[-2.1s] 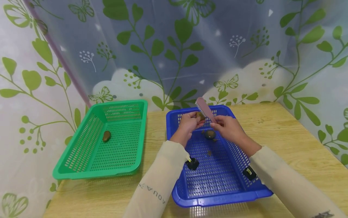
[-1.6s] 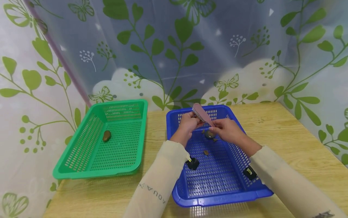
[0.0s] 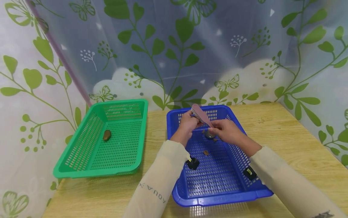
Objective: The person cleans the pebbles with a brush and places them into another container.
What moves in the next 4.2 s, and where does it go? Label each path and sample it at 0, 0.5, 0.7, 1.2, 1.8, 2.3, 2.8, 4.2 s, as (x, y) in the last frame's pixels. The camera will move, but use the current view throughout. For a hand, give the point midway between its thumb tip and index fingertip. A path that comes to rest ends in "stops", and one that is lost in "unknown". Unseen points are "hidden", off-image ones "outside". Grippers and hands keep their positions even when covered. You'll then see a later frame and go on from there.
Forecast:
pink scrub brush: (202, 116) (209, 112) (211, 112) (208, 109) (204, 114) (213, 112) stops
right hand: (207, 128) (211, 126) (213, 124) (211, 121) (209, 127) (213, 125) stops

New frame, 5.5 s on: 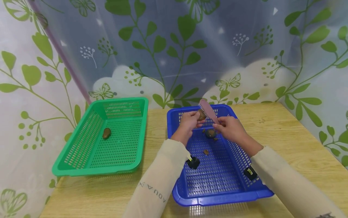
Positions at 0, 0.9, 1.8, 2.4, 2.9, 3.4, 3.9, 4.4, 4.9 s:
pink scrub brush: (209, 112) (206, 112) (210, 107) (206, 112) (213, 106) (207, 108) (206, 112) (213, 107) (206, 109)

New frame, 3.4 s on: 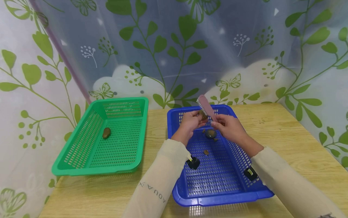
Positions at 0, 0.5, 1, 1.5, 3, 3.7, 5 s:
pink scrub brush: (208, 108) (207, 112) (213, 107) (206, 109) (205, 112) (215, 109) (209, 112)

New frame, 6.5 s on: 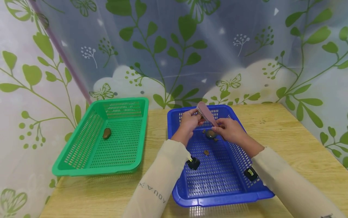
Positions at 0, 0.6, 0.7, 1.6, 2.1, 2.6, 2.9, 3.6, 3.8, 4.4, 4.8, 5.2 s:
pink scrub brush: (208, 114) (215, 110) (213, 110) (208, 113) (214, 111) (209, 110) (206, 112) (208, 113) (210, 111) stops

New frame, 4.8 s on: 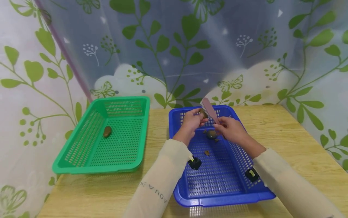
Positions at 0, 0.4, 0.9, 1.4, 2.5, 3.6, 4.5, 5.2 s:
pink scrub brush: (210, 111) (212, 111) (217, 109) (211, 109) (213, 109) (207, 112) (214, 105) (207, 112)

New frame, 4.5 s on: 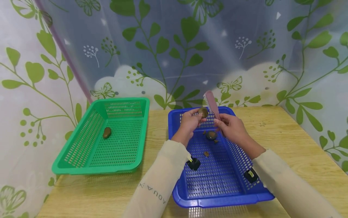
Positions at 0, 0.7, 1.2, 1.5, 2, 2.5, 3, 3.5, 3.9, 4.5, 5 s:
pink scrub brush: (213, 106) (207, 113) (210, 110) (211, 109) (209, 110) (208, 113) (211, 110) (207, 111) (208, 113) (212, 108) (206, 113)
right hand: (212, 118) (210, 126) (212, 123) (213, 122) (211, 123) (211, 126) (213, 123) (210, 124) (212, 126) (213, 120) (210, 126)

